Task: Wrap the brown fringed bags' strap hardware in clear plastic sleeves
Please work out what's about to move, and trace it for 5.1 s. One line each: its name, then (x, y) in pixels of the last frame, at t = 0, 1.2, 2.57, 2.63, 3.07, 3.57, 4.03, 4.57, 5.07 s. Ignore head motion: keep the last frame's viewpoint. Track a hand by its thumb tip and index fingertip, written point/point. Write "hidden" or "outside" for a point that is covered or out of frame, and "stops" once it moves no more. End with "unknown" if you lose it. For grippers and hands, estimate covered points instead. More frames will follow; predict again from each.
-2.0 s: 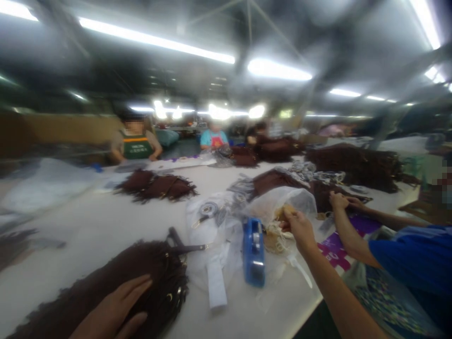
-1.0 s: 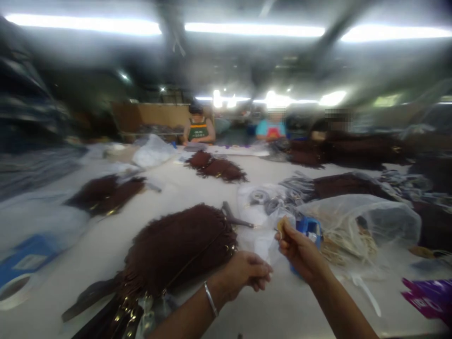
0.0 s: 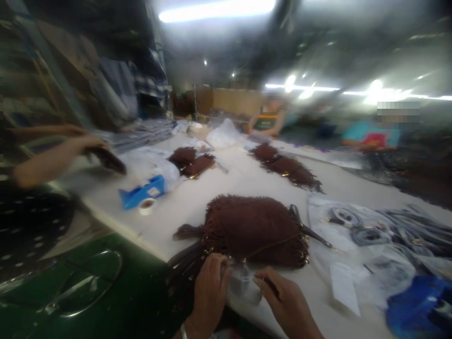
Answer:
left hand: (231, 269)/(230, 265) (234, 262)/(234, 270) (223, 251)/(230, 262) (225, 251)/(231, 262) (229, 253)/(232, 261) (220, 254)/(223, 262) (219, 241)/(224, 250) (230, 249)/(229, 250) (227, 249)/(226, 255)
right hand: (257, 281)/(255, 286) (242, 255)/(241, 260) (235, 254)/(234, 260) (234, 254)/(234, 260) (235, 253)/(235, 261) (240, 254)/(235, 256) (232, 250)/(225, 253) (233, 246)/(232, 252) (235, 246)/(232, 252)

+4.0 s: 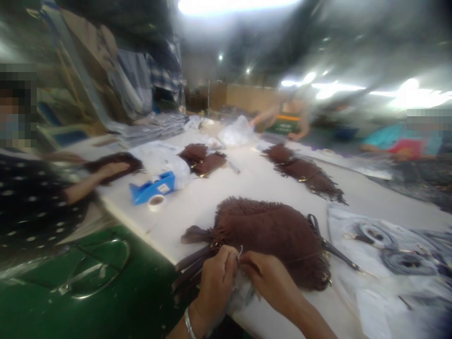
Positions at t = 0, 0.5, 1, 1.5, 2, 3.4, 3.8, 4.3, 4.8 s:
kraft paper hang tag with string: hidden (259, 288) (259, 291) (262, 297) (254, 283) (242, 310) (243, 290) (243, 268) (224, 255)
left hand: (234, 254)/(238, 264) (246, 264)/(243, 264) (242, 264)/(240, 270) (244, 278)/(247, 278) (241, 280)/(249, 267) (245, 282)/(243, 264) (229, 283)/(234, 268) (232, 269)/(238, 262) (218, 257)/(215, 255)
right hand: (248, 266)/(240, 268) (249, 260)/(247, 268) (251, 260)/(247, 267) (256, 273)/(250, 271) (266, 276)/(258, 280) (252, 268)/(248, 267) (252, 275)/(245, 267) (248, 277)/(243, 264) (269, 261)/(263, 260)

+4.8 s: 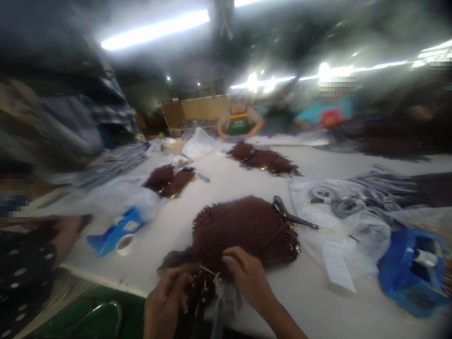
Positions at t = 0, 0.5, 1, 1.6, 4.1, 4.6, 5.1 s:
brown fringed bag: (244, 234) (244, 232) (211, 200) (169, 218) (221, 201) stops
kraft paper hang tag with string: (191, 270) (190, 291) (162, 265) (130, 249) hidden hidden hidden
left hand: (184, 275)/(186, 273) (245, 261)/(237, 232) (197, 209)/(197, 208) (171, 236)/(179, 220) (322, 300)/(339, 296) (325, 260)/(346, 257) (349, 264)/(355, 255)
right hand: (231, 257)/(228, 258) (267, 238)/(271, 236) (249, 232)/(247, 228) (249, 247)/(245, 245) (358, 270)/(347, 251) (388, 336)/(371, 311) (393, 299)/(372, 276)

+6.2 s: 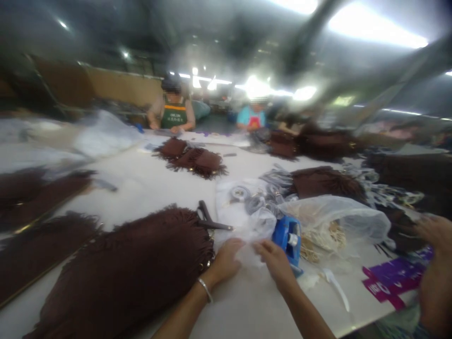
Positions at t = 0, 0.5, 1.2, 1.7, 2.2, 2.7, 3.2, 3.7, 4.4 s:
small clear plastic sleeve: (247, 254) (246, 252) (277, 263) (247, 275) outside outside outside outside outside
left hand: (237, 261)/(245, 246) (240, 257)/(242, 261) unknown
right hand: (255, 243)/(255, 250) (251, 246)/(252, 252) (287, 255)/(280, 254) (254, 265)/(253, 269) outside outside outside outside outside

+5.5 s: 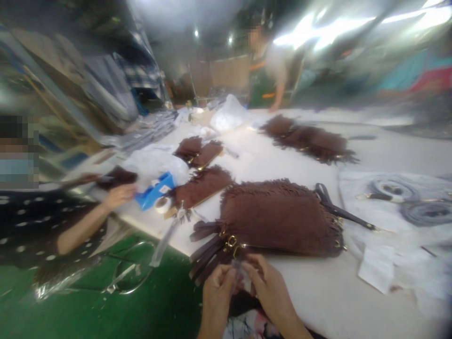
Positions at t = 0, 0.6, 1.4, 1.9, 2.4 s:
small clear plastic sleeve: (241, 275) (242, 268) (244, 260) stops
left hand: (236, 268)/(237, 272) (240, 263)/(241, 259) (243, 249)/(242, 251) stops
right hand: (246, 264)/(244, 262) (248, 263)/(247, 273) (250, 255)/(248, 262) (251, 250)/(249, 257) (249, 249)/(246, 252)

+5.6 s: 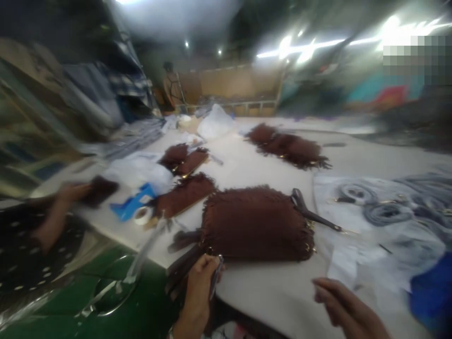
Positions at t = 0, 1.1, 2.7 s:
right hand: (327, 296)/(321, 288) (227, 261)/(218, 265) (232, 263)/(227, 260)

